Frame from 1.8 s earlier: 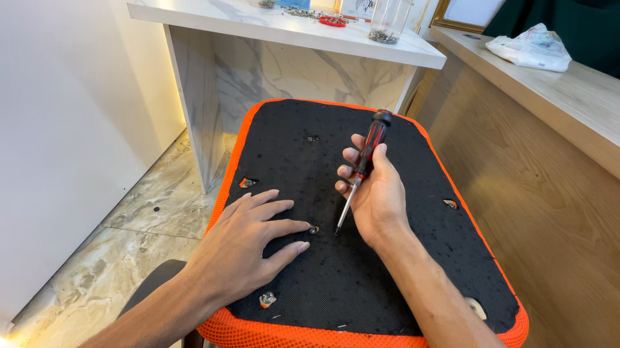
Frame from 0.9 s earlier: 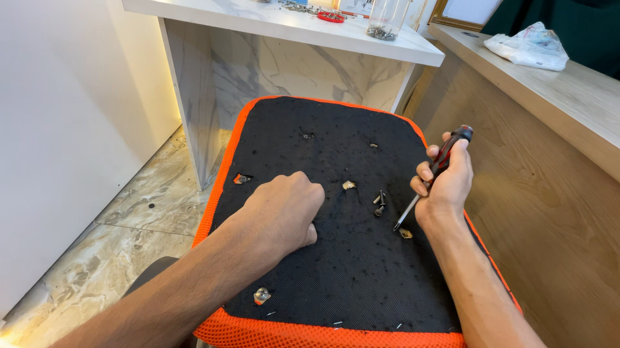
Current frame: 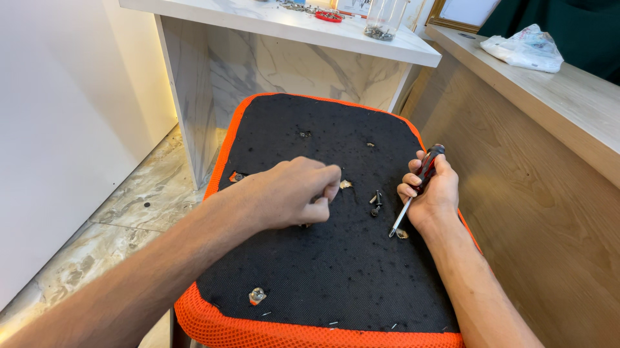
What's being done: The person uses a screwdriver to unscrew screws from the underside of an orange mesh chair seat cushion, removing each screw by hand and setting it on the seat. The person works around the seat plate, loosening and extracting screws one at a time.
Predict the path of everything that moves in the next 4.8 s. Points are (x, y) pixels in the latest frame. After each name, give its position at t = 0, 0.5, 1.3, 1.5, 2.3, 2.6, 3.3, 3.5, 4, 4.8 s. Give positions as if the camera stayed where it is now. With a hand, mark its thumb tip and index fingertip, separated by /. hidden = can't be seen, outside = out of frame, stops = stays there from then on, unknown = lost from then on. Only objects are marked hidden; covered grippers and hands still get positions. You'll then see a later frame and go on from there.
red and black screwdriver: (419, 184) (420, 185) (422, 184) (421, 184) (424, 186) (432, 184) (444, 195) (454, 228) (445, 236) (476, 238)
left hand: (322, 207)/(322, 198) (350, 218)/(345, 211) (338, 202)/(350, 199) (342, 203)/(350, 198) (356, 206)/(359, 176) (281, 269)/(294, 229) (278, 287)/(277, 242) (280, 282)/(276, 242) (274, 268)/(264, 204) (273, 193)/(235, 156)
right hand: (443, 153)/(421, 154) (444, 154)/(421, 155) (444, 153)/(421, 155) (444, 153)/(421, 154) (456, 153)/(426, 155) (453, 152)/(442, 156) (459, 154)/(433, 154) (444, 187)/(429, 193) (434, 198)/(421, 202) (472, 197)/(457, 211)

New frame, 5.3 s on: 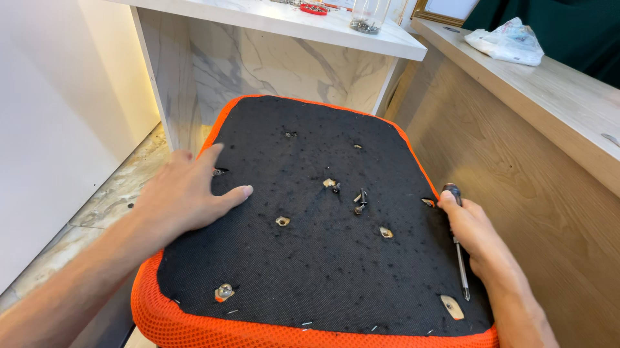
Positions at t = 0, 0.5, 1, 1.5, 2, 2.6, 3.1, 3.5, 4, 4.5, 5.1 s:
red and black screwdriver: (456, 237) (465, 172) (463, 148) (472, 153) (476, 155) (469, 155) (474, 162) (466, 155) (473, 160) (484, 167) (485, 166)
left hand: (247, 193)/(220, 142) (421, 243)/(404, 209) (429, 242)/(419, 210) (429, 238)/(416, 212) (429, 237)/(417, 210) (430, 233)/(419, 206) (433, 236)/(417, 209) (432, 236)/(418, 209) (432, 237)/(418, 207) (430, 237)/(417, 209) (429, 236)/(415, 212)
right hand: (445, 195)/(438, 212) (479, 138)/(469, 126) (465, 130)/(493, 97) (471, 143)/(498, 102) (476, 144)/(505, 103) (513, 125)/(474, 114) (523, 132)/(484, 133) (518, 127)/(469, 135) (526, 139)/(477, 139) (534, 153)/(490, 147) (531, 155)/(483, 151)

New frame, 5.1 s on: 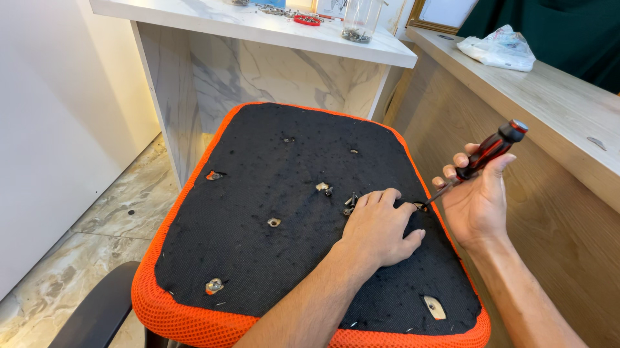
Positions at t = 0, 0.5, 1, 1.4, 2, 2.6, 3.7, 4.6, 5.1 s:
red and black screwdriver: (473, 165) (466, 166) (465, 162) (465, 162) (470, 163) (461, 159) stops
right hand: (517, 154)/(470, 150) (506, 158)/(459, 156) (495, 158)/(466, 157) (490, 164)/(468, 157) (502, 158)/(465, 156) (499, 146)/(467, 142) (466, 121)/(479, 96) (466, 132)/(472, 99) (465, 134)/(477, 104)

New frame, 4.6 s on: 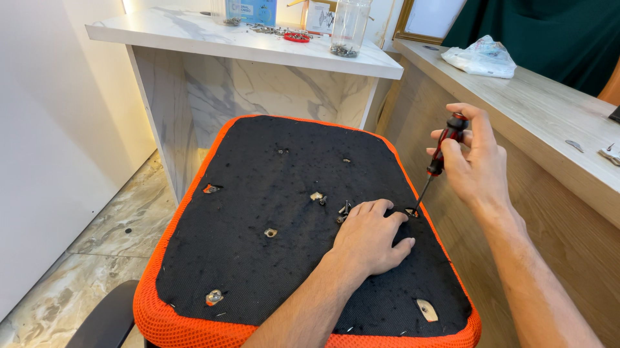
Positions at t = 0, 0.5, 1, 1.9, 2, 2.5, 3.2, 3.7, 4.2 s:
right hand: (448, 139)/(452, 107) (448, 140)/(457, 111) (447, 139)/(459, 107) (440, 146)/(447, 102) (438, 151)/(445, 107) (434, 151)/(457, 108) (439, 141)/(452, 105) (436, 152)/(454, 111) (440, 141)/(463, 116)

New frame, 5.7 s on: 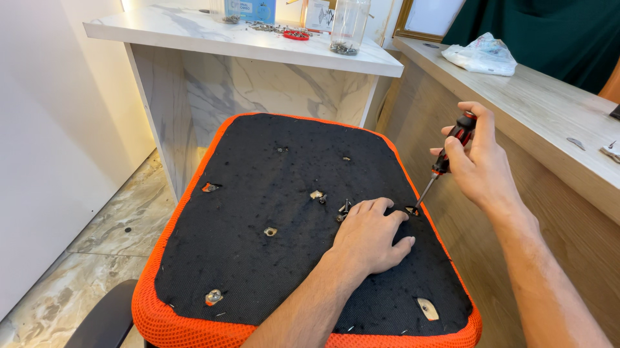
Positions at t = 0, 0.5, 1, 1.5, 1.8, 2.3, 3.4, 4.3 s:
right hand: (449, 134)/(461, 102) (441, 140)/(456, 102) (449, 141)/(467, 109) (433, 146)/(456, 107) (433, 142)/(448, 100) (438, 148)/(461, 105) (453, 136)/(468, 108) (450, 124)/(459, 102)

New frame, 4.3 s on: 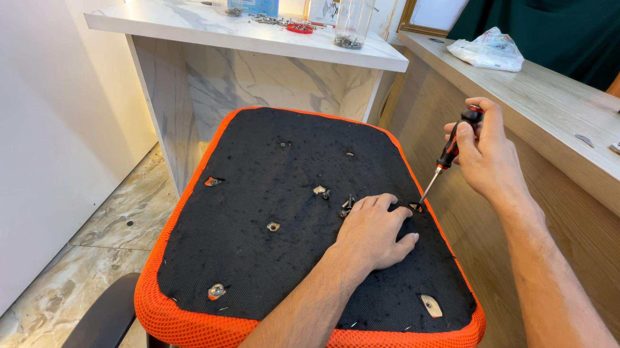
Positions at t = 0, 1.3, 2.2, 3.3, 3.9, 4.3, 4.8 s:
red and black screwdriver: (449, 154) (452, 153) (456, 157) (464, 158) (445, 153) (449, 154) (453, 154)
right hand: (458, 119)/(469, 97) (463, 124)/(474, 99) (463, 122)/(476, 107) (478, 134)/(487, 104) (444, 140)/(460, 103) (449, 146)/(468, 104) (451, 142)/(480, 111)

